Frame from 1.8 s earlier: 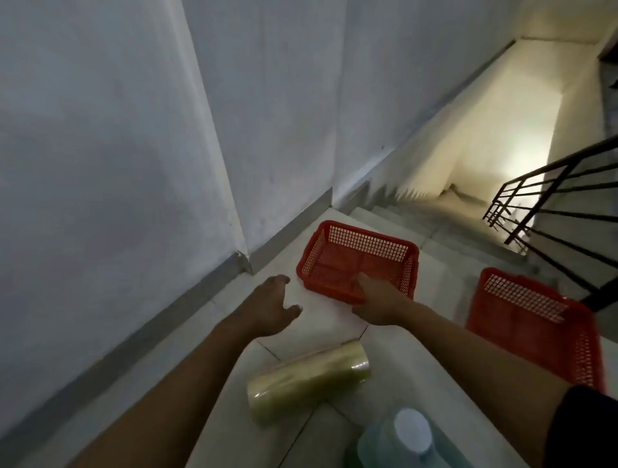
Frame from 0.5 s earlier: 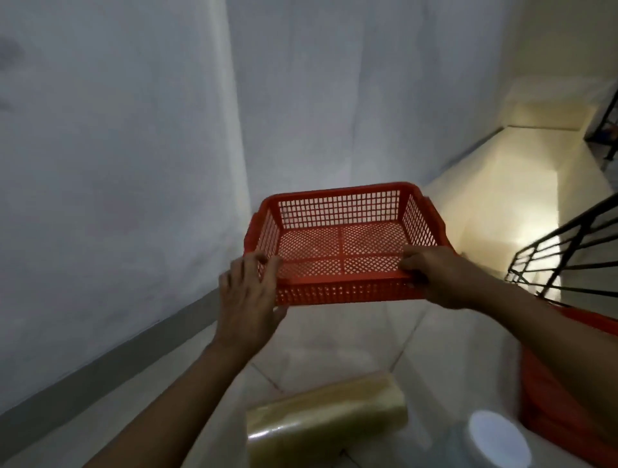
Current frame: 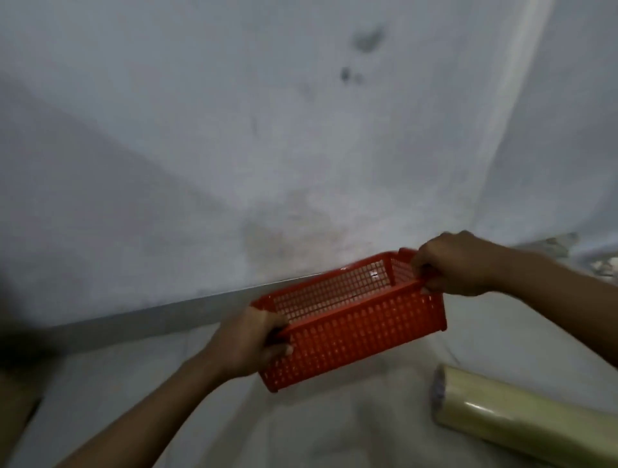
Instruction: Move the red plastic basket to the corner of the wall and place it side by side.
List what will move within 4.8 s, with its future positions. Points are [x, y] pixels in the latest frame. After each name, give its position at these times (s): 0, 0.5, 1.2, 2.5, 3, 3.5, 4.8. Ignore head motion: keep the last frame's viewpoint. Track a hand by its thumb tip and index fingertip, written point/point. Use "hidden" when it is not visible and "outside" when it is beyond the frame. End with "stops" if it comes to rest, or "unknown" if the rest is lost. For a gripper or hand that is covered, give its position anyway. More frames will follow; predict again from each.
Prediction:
red plastic basket: [350, 318] [87, 425] [36, 428] hidden hidden hidden outside
red plastic basket: outside outside outside outside outside outside [290, 305]
left hand: [296, 344]/[295, 337] outside [134, 444]/[137, 436] outside outside outside [238, 366]/[239, 342]
right hand: [421, 285]/[413, 278] [228, 383]/[210, 371] [244, 374]/[226, 343] outside outside outside [336, 351]/[332, 342]

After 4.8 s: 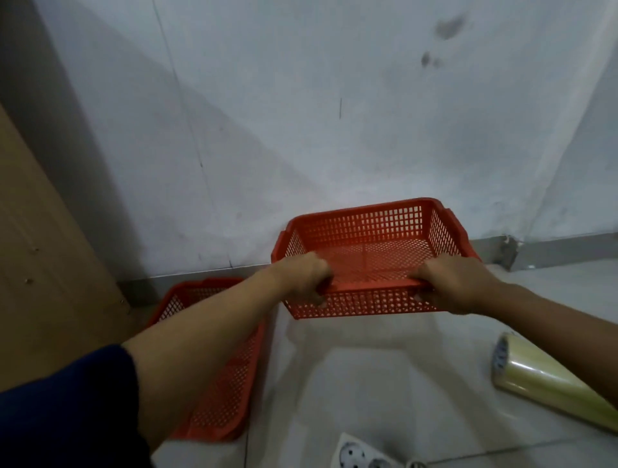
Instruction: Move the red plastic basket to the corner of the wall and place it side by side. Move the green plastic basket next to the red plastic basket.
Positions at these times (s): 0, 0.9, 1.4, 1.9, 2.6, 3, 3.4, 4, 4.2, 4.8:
red plastic basket: [369, 256] [329, 301] [359, 391] stops
green plastic basket: hidden hidden hidden hidden hidden hidden outside [421, 237] [367, 271] [343, 317]
left hand: [327, 299]/[326, 283] [412, 331]/[408, 316] outside unknown
right hand: [412, 293]/[407, 288] [432, 358]/[435, 317] outside unknown

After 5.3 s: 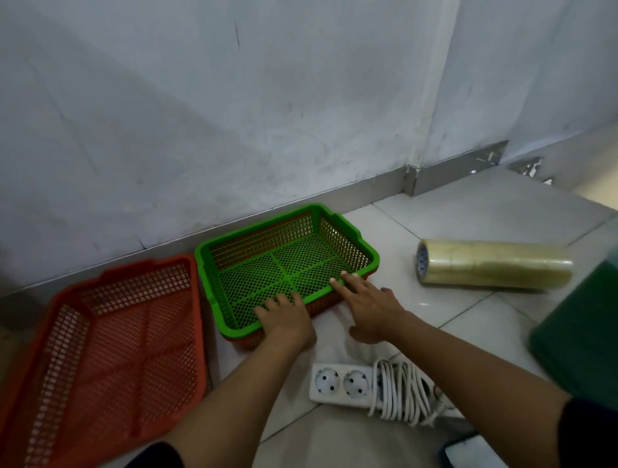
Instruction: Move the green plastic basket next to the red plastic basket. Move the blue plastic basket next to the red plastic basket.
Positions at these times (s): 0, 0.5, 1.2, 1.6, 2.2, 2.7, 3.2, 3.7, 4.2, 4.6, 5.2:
blue plastic basket: outside outside hidden hidden outside outside outside [200, 250] [66, 338] [89, 364] [113, 349]
left hand: [309, 326]/[293, 294] outside unknown
right hand: [350, 325]/[332, 274] outside unknown

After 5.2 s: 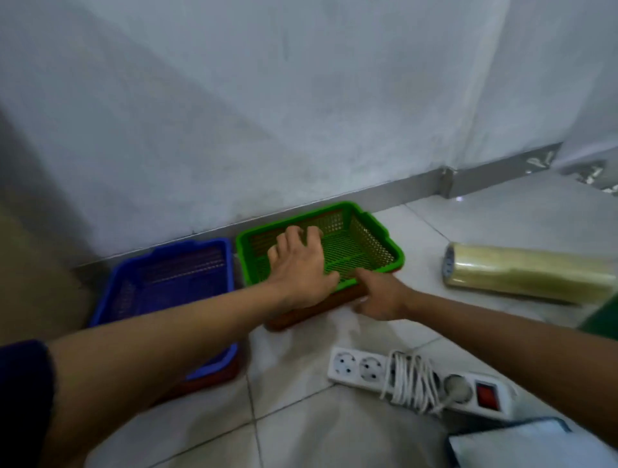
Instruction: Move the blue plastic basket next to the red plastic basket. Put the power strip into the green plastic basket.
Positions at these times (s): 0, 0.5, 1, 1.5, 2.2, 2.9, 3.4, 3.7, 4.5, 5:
white power strip with coiled cord: [417, 383] [415, 381] [403, 356] [315, 254] [321, 273] [331, 273] stops
white power strip with tied cord: outside outside outside outside outside outside outside outside outside [381, 278]
left hand: [338, 269]/[318, 231] [384, 406]/[395, 339] [376, 365]/[384, 314] [299, 275]/[294, 228] [325, 284]/[311, 267] [489, 400]/[476, 368] outside outside outside [373, 299]/[364, 269]
right hand: [350, 306]/[346, 281] [448, 421]/[425, 350] [427, 374]/[413, 318] [357, 262]/[350, 228] [346, 268]/[349, 258] [499, 382]/[486, 343] outside outside outside [412, 292]/[405, 258]

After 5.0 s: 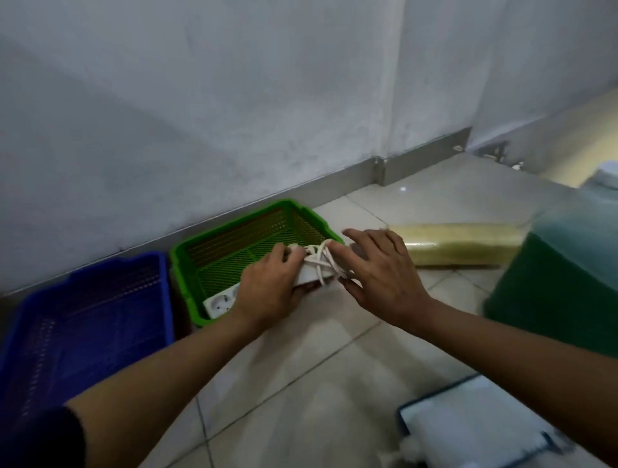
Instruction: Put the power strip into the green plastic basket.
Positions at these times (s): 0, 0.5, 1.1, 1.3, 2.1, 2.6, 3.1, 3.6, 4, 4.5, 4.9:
white power strip with tied cord: [314, 265] [246, 246] [244, 255] [258, 257] stops
white power strip with red switch: hidden hidden hidden hidden outside outside outside [510, 346] [305, 254] [250, 228] [245, 228]
left hand: [311, 288]/[299, 260] [246, 267]/[227, 252] [264, 262]/[251, 249] [332, 267]/[325, 254] outside outside outside/[595, 405] [428, 360]/[419, 308] [273, 294]/[259, 255] [229, 256]/[210, 231] [229, 257]/[216, 244]
right hand: [346, 275]/[335, 243] [280, 280]/[280, 262] [295, 290]/[290, 268] [340, 298]/[335, 270] outside outside outside/[593, 420] [467, 385]/[429, 314] [336, 273]/[313, 234] [283, 275]/[284, 265] [283, 273]/[284, 265]

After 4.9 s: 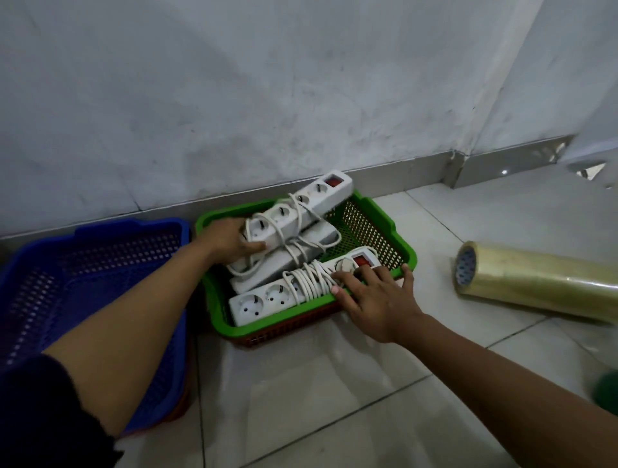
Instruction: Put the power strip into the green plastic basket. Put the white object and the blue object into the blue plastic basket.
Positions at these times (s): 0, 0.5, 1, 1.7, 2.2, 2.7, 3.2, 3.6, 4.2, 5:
white power strip with tied cord: [285, 258] [285, 258] [297, 250] [286, 261] stops
white power strip with red switch: [293, 212] [292, 193] [282, 230] stops
white pump bottle: outside outside outside outside outside [317, 389] [87, 368] [121, 385] [124, 373] [124, 373]
left hand: [267, 245]/[253, 224] [264, 218]/[250, 200] [289, 262]/[270, 239] outside/[502, 419] outside [312, 447]/[285, 351] [52, 419]/[52, 329] [73, 408]/[80, 374] [347, 410]/[333, 355] outside
right hand: [339, 285]/[335, 269] [335, 283]/[334, 268] [337, 284]/[334, 266] [546, 443]/[505, 390] outside/[541, 459] [340, 459]/[325, 355] [105, 405]/[90, 333] [133, 400]/[123, 383] [353, 406]/[339, 344] outside/[529, 442]

